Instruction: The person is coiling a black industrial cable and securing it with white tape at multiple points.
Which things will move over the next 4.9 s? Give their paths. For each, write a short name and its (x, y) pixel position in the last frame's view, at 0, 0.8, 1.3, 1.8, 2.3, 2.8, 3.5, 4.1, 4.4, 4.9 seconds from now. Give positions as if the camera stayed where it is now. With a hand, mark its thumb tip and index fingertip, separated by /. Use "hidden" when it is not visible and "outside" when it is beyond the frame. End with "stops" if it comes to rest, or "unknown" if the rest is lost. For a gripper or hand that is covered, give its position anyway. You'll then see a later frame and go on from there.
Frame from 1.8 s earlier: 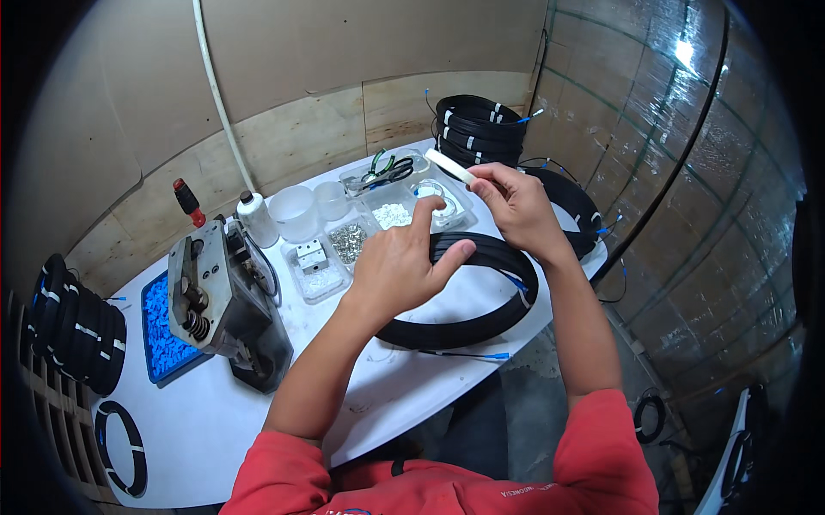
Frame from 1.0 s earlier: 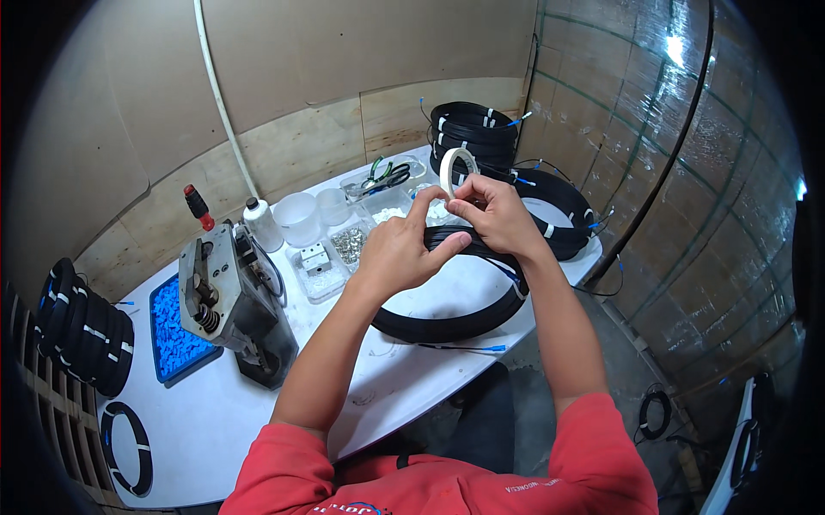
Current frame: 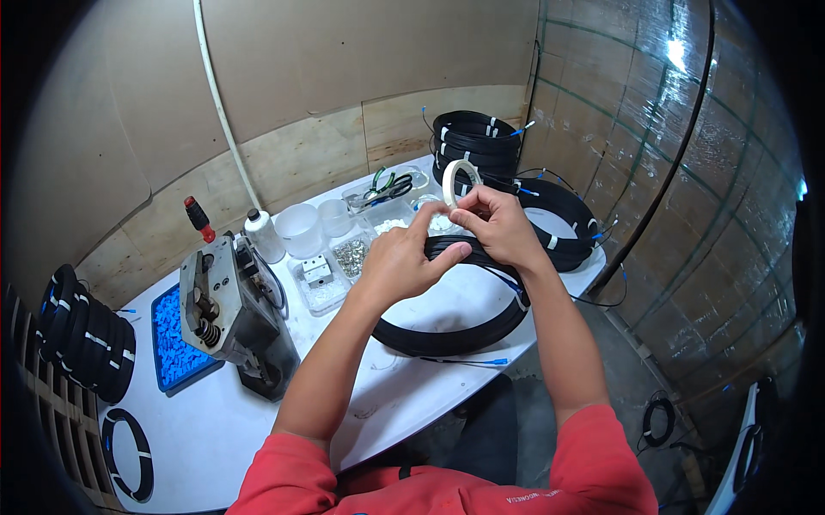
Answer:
white tape roll: (462, 184) (435, 206) (436, 203) (435, 215) (455, 198) (484, 220) (468, 205) (468, 209) (472, 222) (452, 300)
left hand: (467, 251)/(437, 210) (425, 224)/(413, 218) (420, 222)/(412, 221) (418, 224)/(413, 223) (424, 218)/(412, 224) (423, 245)/(416, 236) (428, 252)/(415, 242) (427, 249)/(432, 222) stops
right hand: (452, 214)/(457, 215) (452, 228)/(439, 216) (449, 224)/(437, 213) (447, 222)/(437, 215) (472, 206)/(467, 200) (481, 180)/(490, 187) (465, 177)/(471, 178) (454, 183)/(467, 186) (463, 193)/(472, 192) (456, 270)/(461, 275)

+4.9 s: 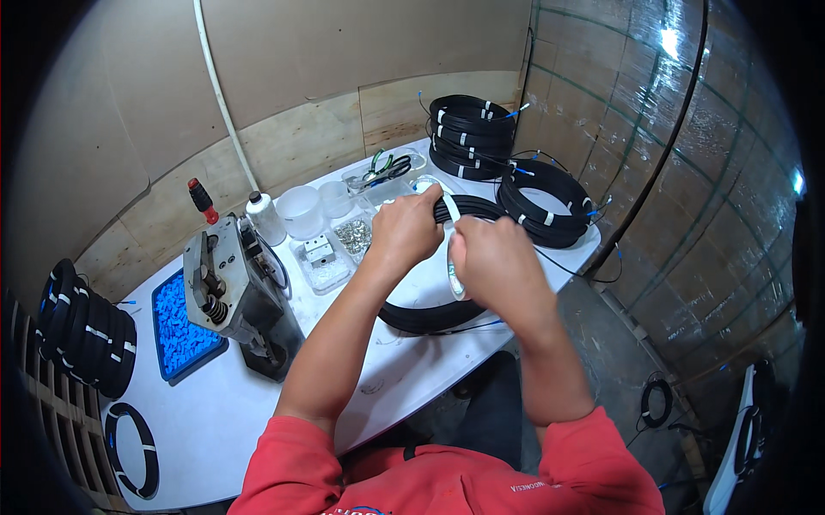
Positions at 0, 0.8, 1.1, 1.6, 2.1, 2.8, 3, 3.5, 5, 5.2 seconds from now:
white tape roll: (458, 268) (445, 260) (439, 249) (449, 251) (449, 249) (456, 194) (456, 191) (455, 267) (459, 273) (465, 268)
left hand: (432, 220)/(434, 202) (456, 221)/(429, 200) (450, 226)/(422, 211) (453, 234)/(433, 214) (454, 235)/(428, 223) (445, 233)/(438, 220) (437, 229)/(435, 216) (430, 223)/(437, 200) (439, 223)/(440, 204) (442, 222)/(442, 204)
right hand: (461, 239)/(466, 244) (446, 258)/(444, 234) (481, 248)/(475, 226) (462, 202)/(467, 229) (467, 198)/(461, 222) (447, 180)/(438, 181) (447, 170)/(440, 170) (458, 329)/(452, 322) (462, 227)/(451, 241) (461, 223)/(450, 241)

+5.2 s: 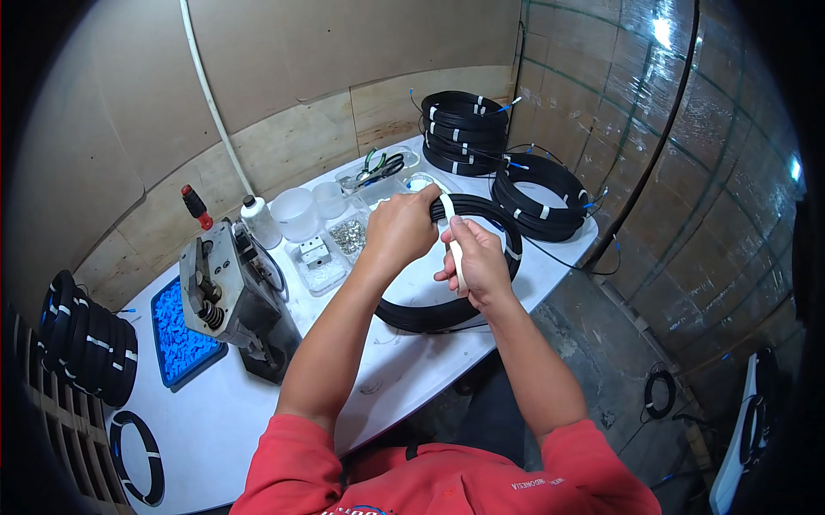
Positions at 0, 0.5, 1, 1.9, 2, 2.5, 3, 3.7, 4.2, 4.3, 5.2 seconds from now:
white tape roll: (458, 265) (457, 260) (475, 241) (461, 249) (454, 250) (483, 168) (425, 180) stops
left hand: (434, 219)/(433, 201) (430, 218)/(437, 201) (453, 206)/(425, 201) (450, 238)/(438, 205) (454, 239)/(435, 199) (444, 231)/(422, 206) (411, 279)/(418, 255) (414, 232)/(409, 218) (405, 232)/(391, 230) (406, 231)/(393, 230) (397, 228)/(390, 226)
right hand: (453, 220)/(442, 238) (440, 248)/(446, 255) (466, 238)/(487, 202) (459, 220)/(457, 186) (468, 216)/(462, 190) (493, 163)/(483, 151) (421, 192)/(417, 185) (456, 240)/(458, 222) (472, 235)/(475, 223) (473, 237)/(477, 225) (493, 223)/(495, 215)

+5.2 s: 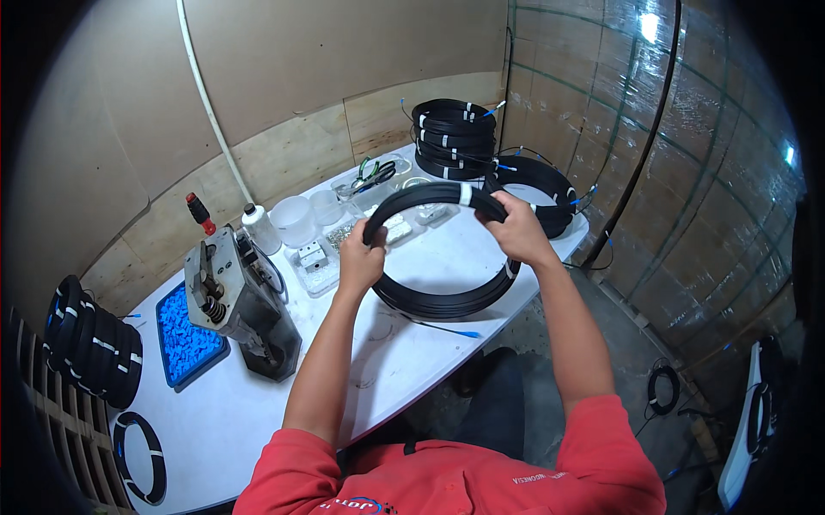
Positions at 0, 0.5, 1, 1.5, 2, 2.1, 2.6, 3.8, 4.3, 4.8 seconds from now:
black cable coil: (442, 250) (424, 241) (430, 243) (437, 256) (426, 252) (429, 255) (438, 253) (442, 254) stops
left hand: (389, 230)/(383, 228) (381, 208)/(376, 201) (417, 204)/(406, 196) (429, 214)/(420, 208) (426, 214)/(413, 205) (432, 216)/(422, 208) (443, 233)/(418, 200) (418, 197)/(410, 206) (411, 199)/(403, 203) (440, 230)/(421, 194)
right hand: (479, 221)/(481, 214) (473, 221)/(477, 206) (463, 202)/(465, 184) (464, 216)/(461, 200) (469, 225)/(474, 208) (464, 223)/(465, 204) (467, 218)/(456, 182) (468, 199)/(466, 194) (471, 201)/(472, 201) (470, 197)/(464, 182)

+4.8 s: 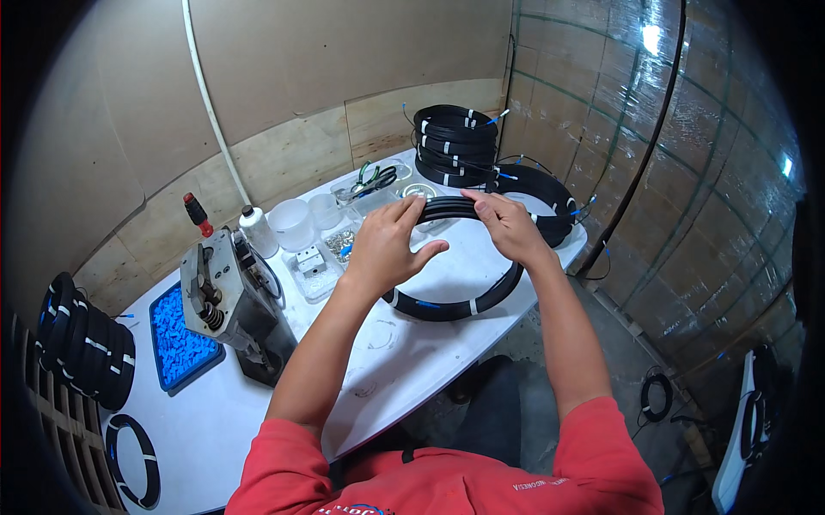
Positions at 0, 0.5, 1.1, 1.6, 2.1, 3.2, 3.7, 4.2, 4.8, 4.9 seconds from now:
black cable coil: (449, 259) (451, 261) (446, 262) (437, 258) (428, 262) (428, 264) stops
left hand: (442, 240)/(423, 202) (421, 225)/(420, 211) (425, 230)/(417, 220) (416, 231)/(409, 215) (388, 242)/(386, 216) (405, 226)/(410, 210) (402, 232)/(405, 208) (388, 246)/(402, 216) (403, 235)/(396, 224) (400, 236)/(390, 226)
right hand: (473, 206)/(466, 191) (470, 232)/(470, 205) (467, 228)/(469, 207) (475, 217)/(475, 205) (467, 226)/(468, 213) (464, 230)/(468, 215) (446, 229)/(433, 201) (455, 228)/(444, 207) stops

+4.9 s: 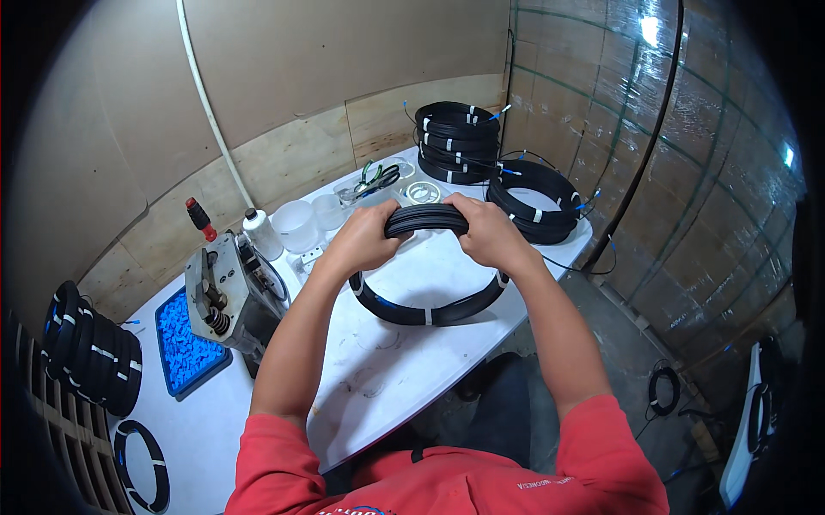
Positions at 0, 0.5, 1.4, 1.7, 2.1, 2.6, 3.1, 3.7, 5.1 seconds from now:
left hand: (407, 235)/(396, 225) (419, 228)/(422, 213) (416, 224)/(407, 213) (413, 226)/(410, 213) (415, 228)/(403, 215) (402, 240)/(390, 229) (395, 237)/(383, 230) (425, 228)/(419, 213) (419, 248)/(412, 236)
right hand: (463, 231)/(448, 206) (452, 231)/(445, 204) (448, 227)/(446, 203) (452, 229)/(428, 195) (450, 227)/(420, 198) (462, 223)/(435, 197) (456, 223)/(430, 197) (459, 224)/(437, 201) (430, 200)/(429, 196)

